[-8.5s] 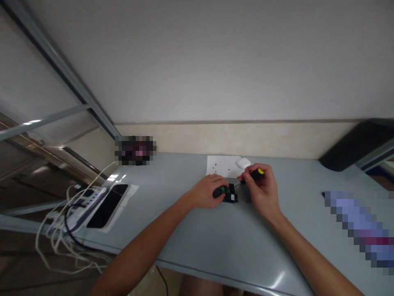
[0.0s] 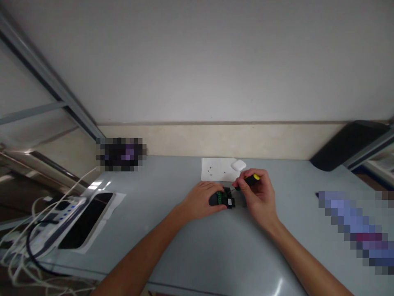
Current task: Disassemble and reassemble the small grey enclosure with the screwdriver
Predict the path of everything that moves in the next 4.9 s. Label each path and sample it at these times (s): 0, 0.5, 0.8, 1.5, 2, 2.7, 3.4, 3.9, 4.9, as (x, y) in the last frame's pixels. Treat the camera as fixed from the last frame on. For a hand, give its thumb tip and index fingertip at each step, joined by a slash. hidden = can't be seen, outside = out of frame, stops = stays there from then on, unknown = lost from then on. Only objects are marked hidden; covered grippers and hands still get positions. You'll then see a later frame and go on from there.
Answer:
black and yellow screwdriver: (247, 182) (247, 183) (248, 183) (253, 181) (265, 177) (266, 173) (257, 185) (255, 187) (252, 186)
green circuit board: (225, 197) (225, 198) (225, 198) (225, 198) (223, 198) (222, 196) (222, 196) (223, 199) (239, 223)
grey enclosure cover with red lettering: (241, 199) (241, 199) (241, 199) (241, 199) (241, 199) (241, 199) (247, 193) (246, 194) (242, 193)
left hand: (228, 210)/(227, 194) (227, 209)/(224, 199) (227, 209)/(225, 198) (221, 198)/(223, 196) (219, 190)/(220, 192) (229, 173)/(229, 175) (218, 175)/(223, 170) (228, 210)/(234, 188) (248, 246)/(250, 215)
right hand: (239, 179)/(246, 177) (238, 181)/(244, 178) (239, 181)/(245, 178) (246, 177)/(253, 174) (256, 172)/(261, 170) (257, 171)/(253, 171) (249, 197)/(244, 186) (246, 196)/(242, 187) (244, 187)/(239, 186)

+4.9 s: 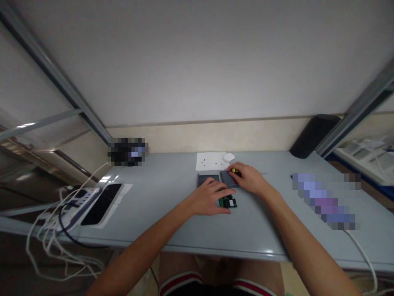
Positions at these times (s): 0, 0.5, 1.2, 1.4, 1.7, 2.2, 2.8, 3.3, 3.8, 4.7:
black and yellow screwdriver: (237, 172) (238, 171) (238, 175) (241, 177) (240, 180) stops
left hand: (232, 215)/(234, 193) (208, 181)/(212, 181) (196, 181)/(199, 182) (197, 183)/(199, 177) (198, 191)/(196, 173) (198, 190)/(197, 174) (197, 190)/(195, 174) (197, 189)/(192, 174) (195, 190)/(196, 178) (191, 191)/(198, 183)
right hand: (231, 173)/(227, 173) (233, 172)/(228, 172) (236, 177)/(231, 175) (237, 179)/(232, 177) (236, 182)/(233, 180) (236, 183)/(232, 181) (237, 182)/(233, 180) (237, 182)/(233, 181) (237, 181)/(234, 178) (237, 184)/(235, 181)

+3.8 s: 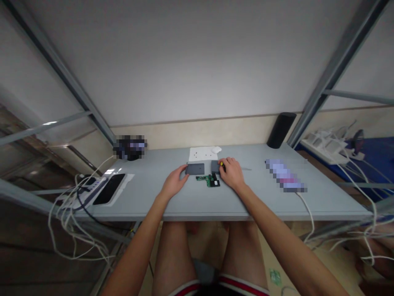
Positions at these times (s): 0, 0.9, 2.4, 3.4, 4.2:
black and yellow screwdriver: (223, 165) (223, 167) (229, 173) stops
right hand: (221, 166)/(219, 165) (221, 168)/(220, 167) (227, 175)/(224, 171) stops

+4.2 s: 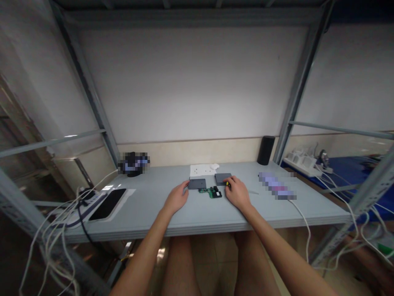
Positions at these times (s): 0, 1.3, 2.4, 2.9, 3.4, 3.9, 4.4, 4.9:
black and yellow screwdriver: (229, 184) (230, 184) (222, 188) (209, 177) (210, 179) (217, 168) (227, 158) (221, 162)
green circuit board: (212, 192) (212, 192) (212, 189) (201, 178) (202, 179) stops
left hand: (187, 190)/(190, 181) (187, 190)/(191, 181) (188, 190)/(188, 179) (192, 186)/(192, 179) (194, 188)/(191, 181) (193, 184)/(192, 177) (206, 186)/(207, 175) (204, 186)/(206, 176)
right hand: (228, 187)/(224, 183) (229, 187)/(224, 183) (213, 195)/(213, 187) (202, 184)/(202, 178) (203, 185)/(204, 180) (212, 167)/(208, 164) (222, 154)/(223, 158) (217, 159)/(217, 163)

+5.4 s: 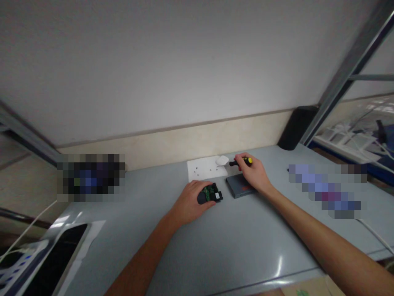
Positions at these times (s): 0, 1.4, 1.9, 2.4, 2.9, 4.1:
black and yellow screwdriver: (241, 162) (240, 172) (238, 176) (237, 177) stops
left hand: (213, 203)/(213, 185) (213, 202)/(211, 187) (211, 203)/(208, 189) (212, 203)/(209, 190) (213, 203)/(209, 192) (214, 202)/(215, 193)
right hand: (235, 154)/(233, 160) (234, 166)/(234, 174) (232, 170)/(232, 178) (231, 173)/(232, 181) stops

